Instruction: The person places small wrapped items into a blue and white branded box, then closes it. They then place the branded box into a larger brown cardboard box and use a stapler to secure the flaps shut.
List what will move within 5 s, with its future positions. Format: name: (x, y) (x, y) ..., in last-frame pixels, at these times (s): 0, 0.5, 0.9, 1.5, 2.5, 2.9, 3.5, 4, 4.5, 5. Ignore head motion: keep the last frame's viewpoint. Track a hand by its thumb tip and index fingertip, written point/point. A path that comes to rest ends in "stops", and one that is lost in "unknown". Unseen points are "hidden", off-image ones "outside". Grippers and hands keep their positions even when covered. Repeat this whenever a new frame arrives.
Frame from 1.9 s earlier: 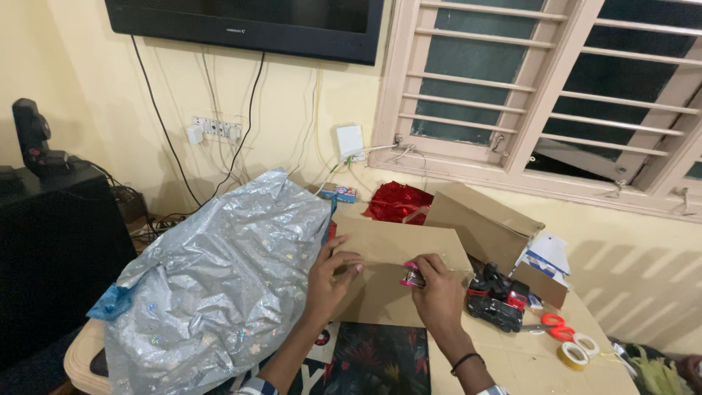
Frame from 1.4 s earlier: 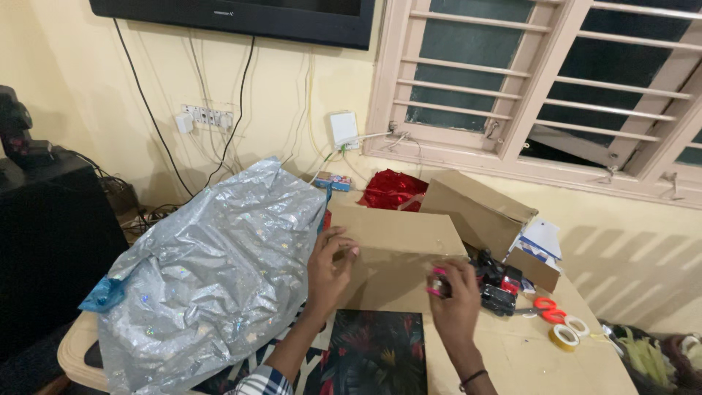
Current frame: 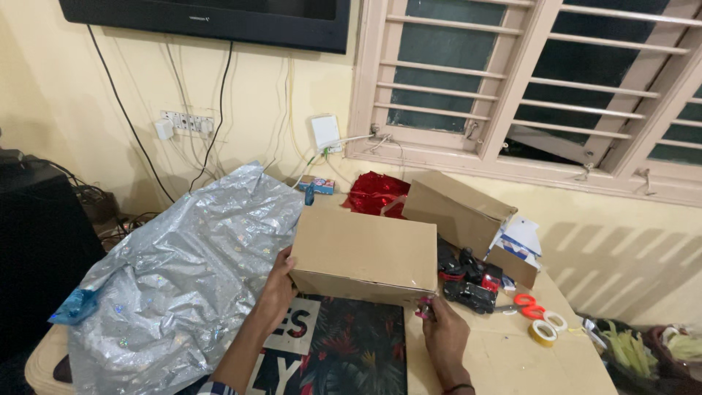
closed brown cardboard box: (365, 255) (364, 261) (371, 299) (361, 273) (361, 272) (357, 278) (356, 277) (374, 261) stops
small pink stapler: (424, 308) (468, 322) (466, 347) (437, 310) (444, 308) (475, 317) (475, 317) (475, 317) (455, 314) (456, 303)
left hand: (289, 256)/(298, 245) (287, 275)/(295, 264) (289, 313)/(301, 286) (293, 307)/(296, 278) (306, 267)/(303, 263) (297, 263)/(298, 261) (345, 302)/(317, 286) (328, 281)/(324, 266) (338, 314)/(330, 312) (331, 303)/(328, 305)
right hand: (426, 310)/(429, 298) (450, 301)/(452, 301) (465, 317)/(438, 314) (425, 296)/(426, 312) (445, 323)/(449, 302) (436, 287)/(445, 270) (413, 286)/(418, 273) (410, 291)/(424, 286) (439, 324)/(450, 295) (436, 302)/(445, 288)

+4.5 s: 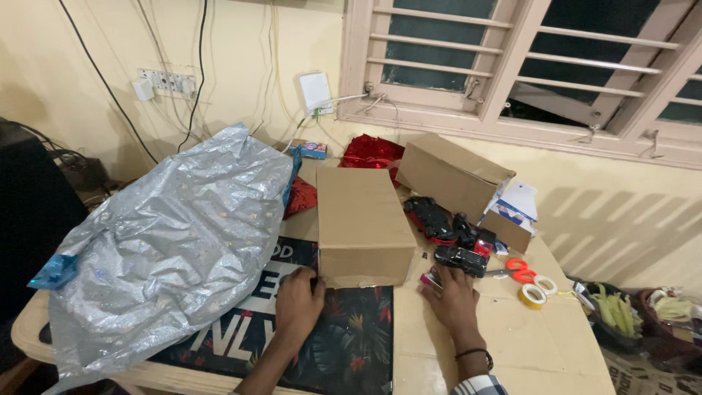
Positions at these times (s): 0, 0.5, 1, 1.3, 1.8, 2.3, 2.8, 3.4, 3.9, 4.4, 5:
closed brown cardboard box: (362, 226) (365, 224) (370, 211) (368, 211) (372, 210) (375, 211) (370, 200) (369, 205) (366, 205) (359, 208) (359, 205)
small pink stapler: (432, 281) (432, 269) (420, 278) (409, 272) (404, 266) (399, 254) (333, 224) (282, 206) (268, 194) (247, 201) (217, 182)
left hand: (322, 280)/(314, 278) (313, 269)/(310, 271) (332, 213)/(329, 208) (344, 208)/(345, 199) (356, 214)/(356, 208) (361, 217)/(350, 205) (367, 230)/(355, 208) (350, 222)/(351, 210) (350, 222)/(349, 212) (349, 231)/(341, 202) (349, 231)/(350, 198)
right hand: (426, 290)/(438, 261) (423, 269)/(433, 255) (406, 271)/(408, 268) (393, 277)/(392, 280) (396, 274)/(407, 260) (410, 264)/(410, 264) (370, 243)/(368, 240) (358, 231)/(365, 224) (356, 219)/(371, 212) (360, 232)/(366, 205) (363, 232)/(355, 206)

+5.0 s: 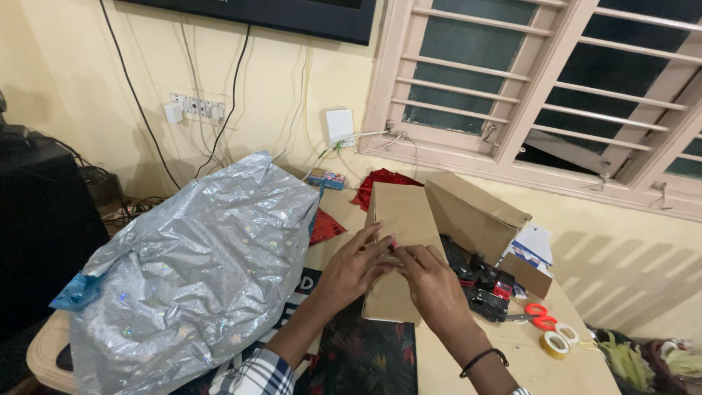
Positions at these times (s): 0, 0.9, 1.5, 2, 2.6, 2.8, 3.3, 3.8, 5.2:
small pink stapler: (392, 253) (390, 259) (424, 266) (467, 298) (445, 309) (445, 305) (434, 290) (408, 266) (392, 259)
left hand: (388, 271)/(390, 238) (392, 266)/(387, 252) (390, 275)/(388, 238) (382, 259)/(387, 255) (395, 266)/(398, 250) (397, 262)/(395, 252) (383, 265)/(392, 255) (379, 264)/(381, 253) (382, 268)/(389, 241)
right hand: (404, 273)/(398, 248) (413, 271)/(397, 251) (426, 280)/(432, 256) (473, 318)/(470, 303) (439, 321)/(448, 299) (438, 316)/(448, 293) (428, 296)/(450, 279) (407, 280)/(415, 260) (396, 271)/(398, 250)

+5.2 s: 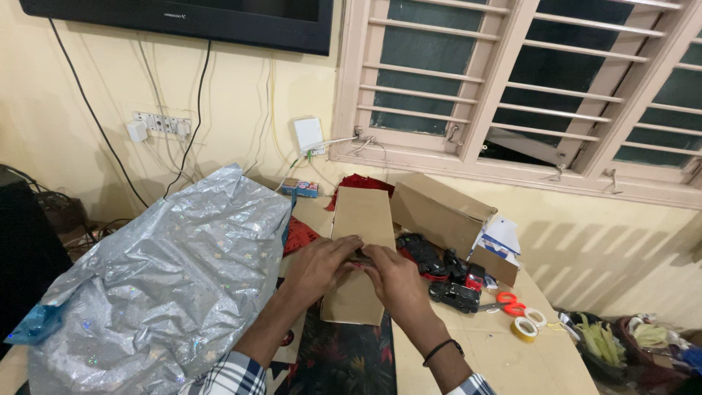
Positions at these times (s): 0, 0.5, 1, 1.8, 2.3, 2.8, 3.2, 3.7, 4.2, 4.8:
closed brown cardboard box: (360, 250) (358, 249) (359, 248) (356, 252) (355, 250) (347, 250) stops
small pink stapler: (362, 258) (357, 257) (379, 261) (416, 307) (412, 305) (405, 294) (380, 267) (362, 256) stops
left hand: (354, 268)/(358, 241) (353, 264)/(355, 248) (361, 278)/(353, 231) (345, 259)/(345, 252) (349, 264)/(349, 253) (354, 261)/(351, 252) (345, 265)/(347, 243) (345, 261)/(350, 238) (361, 279)/(362, 239) (355, 270)/(360, 243)
right hand: (366, 269)/(366, 249) (365, 264)/(362, 255) (378, 273)/(384, 252) (438, 305)/(413, 307) (419, 313)/(411, 304) (409, 299)/(409, 283) (376, 277)/(383, 251) (372, 274)/(373, 251) (374, 271)/(374, 244) (371, 272)/(371, 251)

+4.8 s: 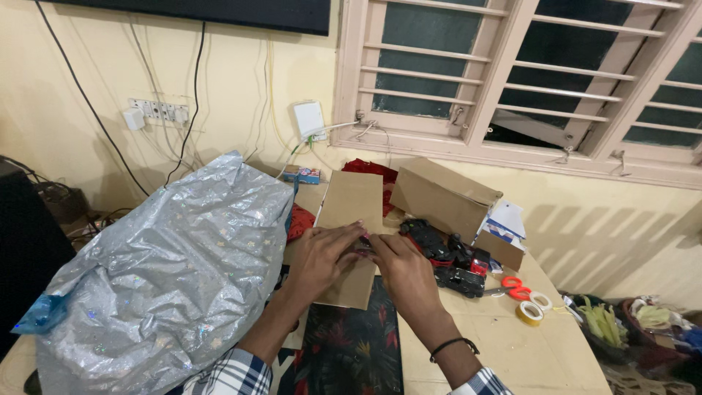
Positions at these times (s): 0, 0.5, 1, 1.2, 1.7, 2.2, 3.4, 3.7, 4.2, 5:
closed brown cardboard box: (350, 235) (348, 234) (347, 234) (347, 233) (351, 236) (352, 238) (352, 240) (352, 238) (363, 258) (367, 262)
small pink stapler: (364, 244) (360, 241) (382, 251) (391, 254) (412, 263) (414, 286) (388, 300) (390, 297) (377, 332) (375, 289)
left hand: (357, 257)/(362, 230) (356, 252)/(361, 230) (357, 251)/(359, 231) (351, 247)/(358, 231) (361, 253)/(359, 235) (357, 248)/(361, 241) (325, 307)/(324, 279) (320, 298)/(317, 270) (337, 264)/(341, 257) (338, 288)/(339, 268)
right hand: (373, 259)/(373, 237) (381, 259)/(371, 236) (377, 261)/(368, 241) (374, 255)/(367, 240) (411, 271)/(418, 254) (410, 294)/(411, 283) (371, 296)/(366, 288) (372, 293)/(368, 291) (356, 340)/(355, 336) (377, 294)/(366, 280)

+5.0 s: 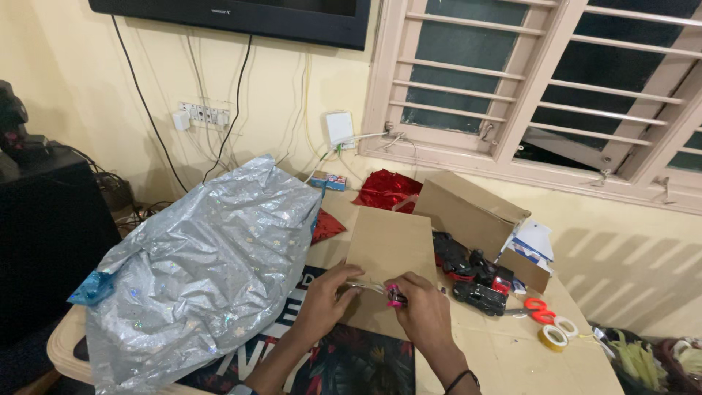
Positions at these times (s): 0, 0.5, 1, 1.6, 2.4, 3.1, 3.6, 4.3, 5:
small pink stapler: (395, 294) (405, 295) (428, 296) (430, 335) (407, 301) (384, 315) (404, 321) (420, 294) (397, 287)
left hand: (359, 290)/(361, 270) (359, 289)/(359, 275) (365, 284)/(365, 279) (384, 285)/(385, 282) (396, 320)/(387, 302) (378, 332)/(367, 316) (377, 326)/(373, 309) (385, 289)/(384, 282) (390, 309)/(385, 259)
right hand: (396, 299)/(387, 284) (411, 302)/(401, 285) (405, 300)/(423, 276) (428, 333)/(425, 321) (407, 307)/(400, 300) (394, 311)/(393, 296) (400, 338)/(411, 302) (419, 311)/(426, 282) (413, 302)/(411, 281)

